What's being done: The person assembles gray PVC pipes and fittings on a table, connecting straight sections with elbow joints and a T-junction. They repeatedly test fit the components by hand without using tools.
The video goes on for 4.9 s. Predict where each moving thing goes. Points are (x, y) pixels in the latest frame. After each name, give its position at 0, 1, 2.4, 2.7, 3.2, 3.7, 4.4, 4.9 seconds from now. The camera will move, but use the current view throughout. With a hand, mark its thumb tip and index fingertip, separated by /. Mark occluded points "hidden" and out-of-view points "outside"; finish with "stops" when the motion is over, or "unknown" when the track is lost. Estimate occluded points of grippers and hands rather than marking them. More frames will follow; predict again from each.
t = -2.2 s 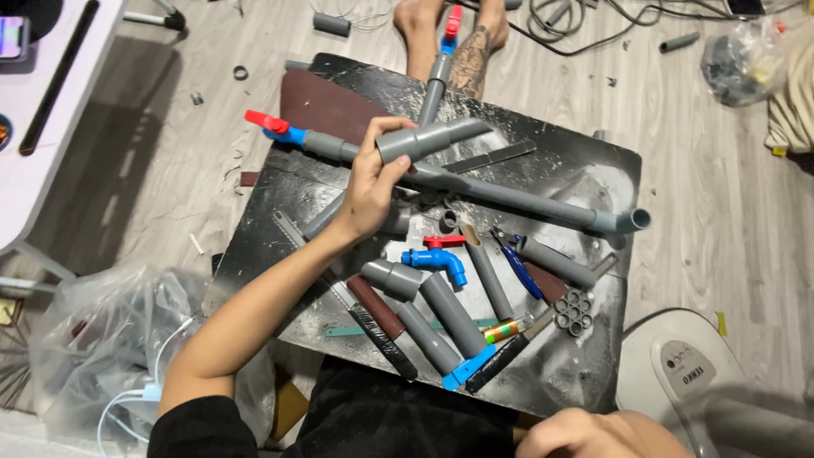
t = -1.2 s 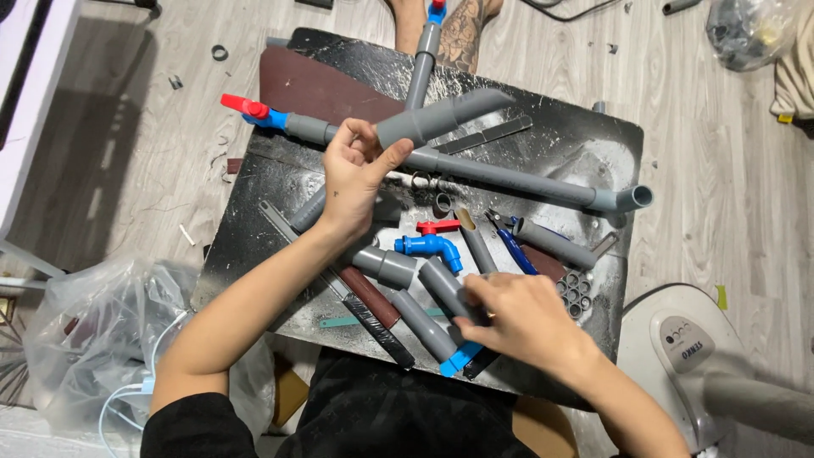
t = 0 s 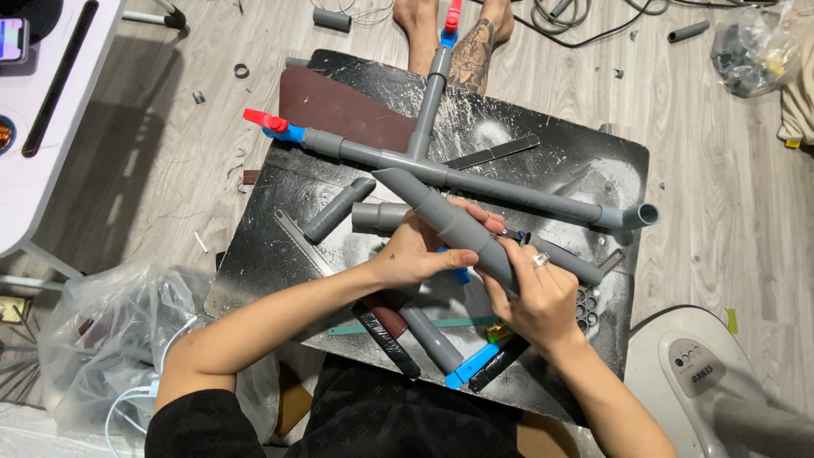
gray PVC reducer coupling: (450, 221) (402, 114) (417, 171) (411, 165) (379, 138) (381, 134) (394, 151) (395, 147)
short angle-cut gray pipe tip: (401, 183) (404, 52) (366, 121) (361, 118) (321, 93) (331, 92) (342, 105) (345, 100)
wide straight gray pipe: (499, 261) (402, 197) (486, 231) (473, 218) (446, 184) (449, 187) (463, 206) (464, 204)
narrow straight gray pipe: (430, 338) (425, 336) (534, 267) (524, 261) (514, 237) (530, 251) (528, 255) (526, 258)
left hand: (481, 259)/(488, 218) (395, 152)/(410, 126) (481, 243)/(464, 178) (480, 240)/(464, 176) (455, 203)/(428, 149) (455, 203)/(430, 154) (468, 223)/(448, 169) (467, 221)/(447, 169)
right hand: (481, 268)/(500, 240) (423, 368)/(445, 333) (496, 258)/(522, 229) (497, 258)/(520, 239) (509, 251)/(528, 226) (508, 258)/(538, 244) (503, 250)/(524, 245) (506, 248)/(516, 248)

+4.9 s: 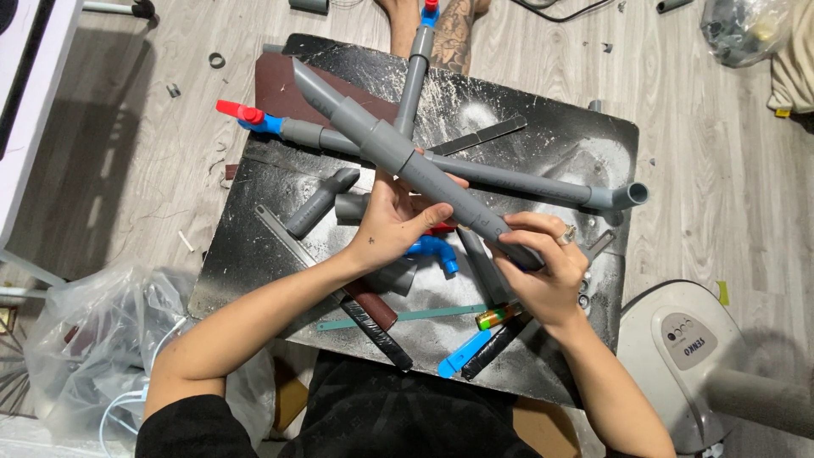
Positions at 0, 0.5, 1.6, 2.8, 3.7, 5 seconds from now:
gray PVC reducer coupling: (373, 136) (376, 130) (408, 182) (431, 195) (395, 150) (410, 120)
short angle-cut gray pipe tip: (315, 88) (319, 79) (363, 135) (383, 147) (343, 94) (429, 32)
wide straight gray pipe: (448, 193) (442, 185) (462, 241) (480, 244) (460, 209) (394, 192)
narrow straight gray pipe: (514, 247) (526, 251) (488, 309) (509, 299) (530, 279) (484, 247)
left hand: (452, 211)/(429, 157) (446, 200)/(424, 152) (468, 265)/(476, 234) (462, 259)/(469, 237) (433, 181)/(457, 173) (419, 180)/(419, 154)
right hand: (493, 237)/(503, 236) (494, 238)/(508, 221) (469, 269)/(496, 241) (497, 259)/(507, 236) (496, 250)/(500, 219) (486, 260)/(479, 253)

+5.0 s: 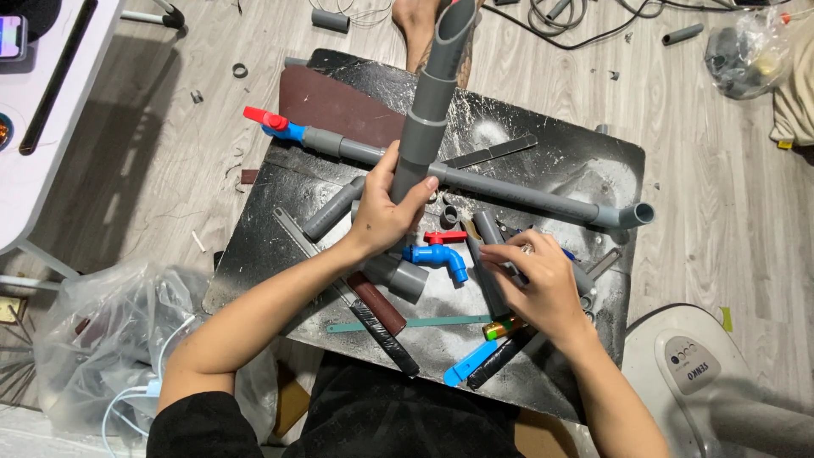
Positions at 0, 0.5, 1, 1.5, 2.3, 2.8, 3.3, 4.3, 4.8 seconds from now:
gray PVC reducer coupling: (426, 121) (382, 93) (337, 71) (378, 67) (413, 191) (409, 191) (330, 78) (337, 57) (343, 87)
short angle-cut gray pipe tip: (449, 41) (382, 32) (321, 27) (356, 16) (354, 156) (346, 152) (301, 37) (293, 41) (289, 43)
wide straight gray pipe: (407, 188) (387, 181) (362, 148) (411, 148) (466, 225) (462, 228) (362, 131) (359, 116) (395, 141)
narrow straight gray pipe: (492, 237) (490, 238) (490, 238) (490, 238) (490, 238) (490, 238) (490, 238) (505, 246) (512, 240)
gray PVC reducer coupling: (398, 276) (398, 276) (391, 281) (465, 275) (513, 253) (510, 260) (398, 191) (384, 188) (447, 191)
left hand: (431, 178)/(433, 154) (367, 144)/(407, 140) (346, 136)/(371, 110) (404, 144)/(413, 117) (474, 247)/(456, 203) (476, 255)/(470, 211) (365, 127)/(388, 118) (351, 120)/(376, 99) (408, 152)/(401, 120)
right hand: (492, 260)/(485, 252) (461, 287)/(462, 269) (424, 325)/(413, 308) (463, 299)/(493, 289) (493, 258)/(516, 236) (491, 267)/(515, 244) (582, 225)/(578, 227) (511, 265)/(521, 234) (522, 252)/(531, 231)

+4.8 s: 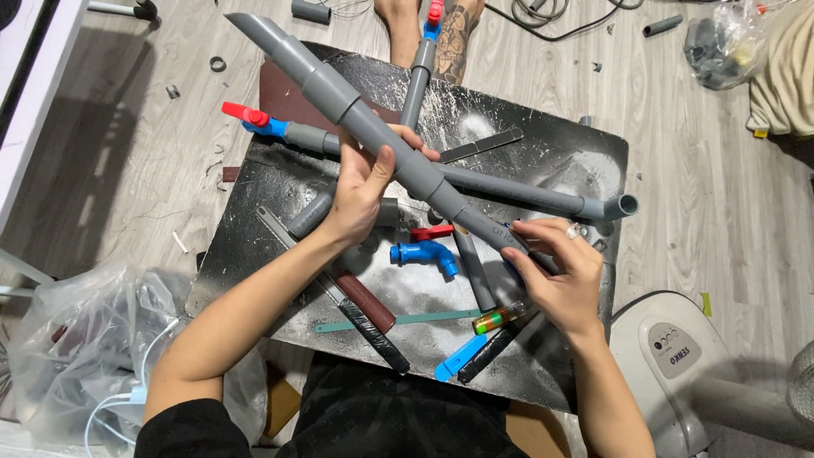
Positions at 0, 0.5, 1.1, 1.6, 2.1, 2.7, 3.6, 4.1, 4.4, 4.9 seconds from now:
gray PVC reducer coupling: (318, 79) (348, 130) (361, 138) (359, 130) (393, 146) (428, 178) (469, 130) (457, 149) (460, 132) (437, 139)
short angle-cut gray pipe tip: (258, 32) (285, 93) (301, 98) (292, 84) (321, 110) (364, 144) (424, 85) (411, 110) (417, 88) (393, 102)
wide straight gray pipe: (375, 135) (412, 171) (425, 183) (424, 180) (443, 177) (481, 207) (512, 180) (501, 191) (503, 179) (480, 182)
narrow straight gray pipe: (496, 235) (506, 229) (540, 246) (504, 241) (522, 239) (557, 252) (563, 243) (553, 249) (557, 246) (545, 251)
gray PVC reducer coupling: (430, 186) (467, 207) (482, 222) (472, 217) (489, 204) (524, 231) (547, 219) (540, 227) (539, 221) (521, 220)
longer angle-cut gray pipe: (312, 214) (312, 214) (312, 214) (312, 214) (312, 214) (312, 214) (312, 214) (312, 214) (322, 208) (333, 226)
left hand: (388, 146)/(381, 113) (443, 192)/(432, 147) (454, 202)/(445, 168) (452, 203)/(440, 150) (373, 152)/(378, 95) (405, 179)/(423, 118) (353, 119)/(377, 127) (327, 112)/(327, 107) (315, 177)/(312, 171) (334, 172)/(330, 164)
right hand: (506, 245)/(516, 224) (497, 237)/(506, 214) (492, 250)/(524, 200) (479, 247)/(494, 213) (514, 240)/(530, 212) (526, 254)/(545, 252) (524, 233)/(560, 245) (519, 237)/(557, 240) (525, 239)/(551, 233) (519, 248)/(538, 229)

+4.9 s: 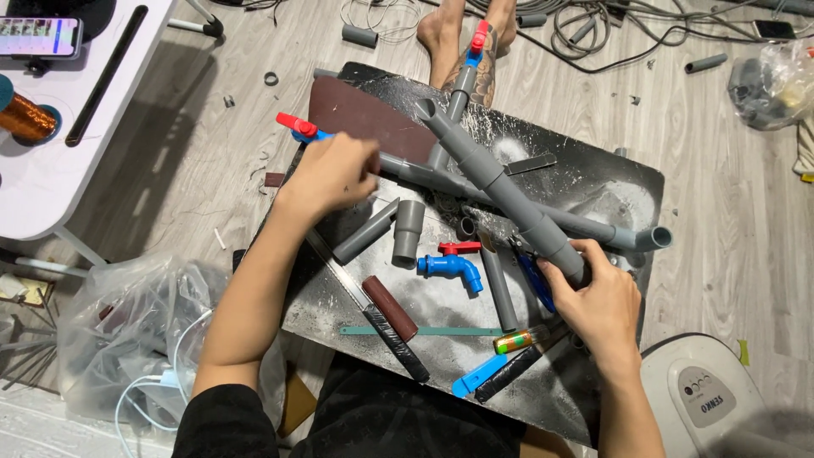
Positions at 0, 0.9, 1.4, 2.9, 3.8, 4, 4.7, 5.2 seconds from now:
gray PVC reducer coupling: (472, 156) (468, 213) (512, 154) (450, 161) (441, 163) (441, 162) (449, 162) (455, 160)
short angle-cut gray pipe tip: (434, 120) (417, 201) hidden (442, 213) stops
wide straight gray pipe: (511, 201) (533, 228) (568, 200) (501, 202) (491, 204) (492, 204) (502, 198) (510, 199)
narrow straight gray pipe: (574, 268) (631, 250) (637, 255) (560, 256) (546, 259) (547, 259) (565, 243) (573, 243)
gray PVC reducer coupling: (549, 240) (593, 243) (610, 234) (540, 236) (527, 238) (528, 237) (543, 226) (549, 227)
longer angle-cut gray pipe: (366, 232) hidden hidden (366, 98) (378, 110) (377, 110) (380, 118) (388, 117)
left hand: (371, 181)/(369, 174) (427, 183)/(446, 183) (437, 227)/(444, 201) (368, 98)/(398, 112) (399, 123)/(406, 109) (400, 125)/(406, 113) (405, 122)/(414, 115) (412, 122)/(420, 113)
right hand: (545, 267)/(566, 251) (608, 256)/(609, 226) (610, 254)/(626, 225) (549, 261)/(562, 233) (534, 259)/(546, 233) (536, 259)/(546, 232) (548, 248)/(563, 222) (558, 251)/(571, 220)

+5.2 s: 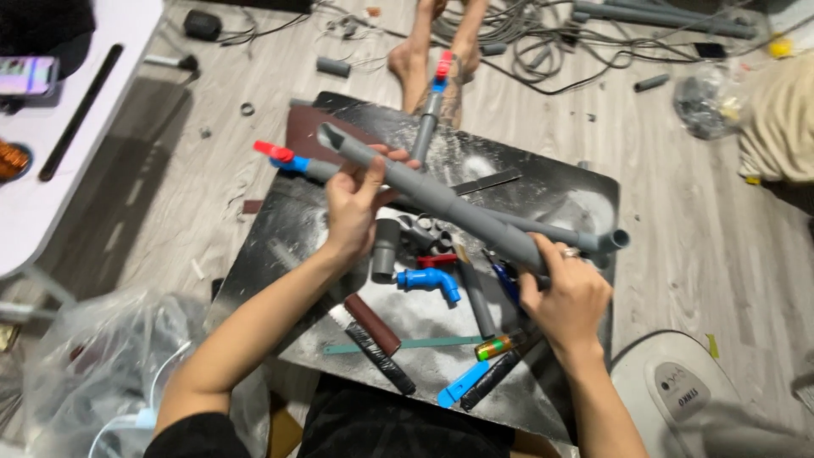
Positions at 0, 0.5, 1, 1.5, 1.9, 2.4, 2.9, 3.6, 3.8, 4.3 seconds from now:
gray PVC reducer coupling: (422, 188) (416, 214) (408, 210) (406, 211) (406, 211) (445, 169) (519, 118) (417, 192) stops
wide straight gray pipe: (477, 221) (475, 241) (463, 234) (462, 235) (460, 236) (488, 210) (535, 186) (464, 228) stops
narrow straight gray pipe: (538, 258) (547, 277) (538, 267) (536, 267) (536, 265) (542, 264) (553, 260) (529, 278) stops
gray PVC reducer coupling: (515, 244) (520, 262) (507, 252) (506, 253) (506, 253) (521, 241) (546, 233) (501, 257) stops
longer angle-cut gray pipe: (356, 151) (352, 183) (361, 190) (359, 194) (356, 192) (386, 118) (498, 26) (347, 140) stops
left hand: (378, 156)/(386, 147) (305, 123)/(319, 158) (310, 138)/(307, 170) (309, 142)/(307, 173) (301, 143)/(305, 174) (304, 146)/(355, 134) (331, 152)/(371, 148) (357, 160)/(387, 151) stops
right hand: (526, 266)/(535, 236) (522, 284)/(522, 247) (518, 277)/(527, 242) (519, 274)/(528, 241) (515, 275)/(524, 239) (518, 263)/(525, 241) (549, 249)/(535, 244) (502, 273)/(507, 248) stops

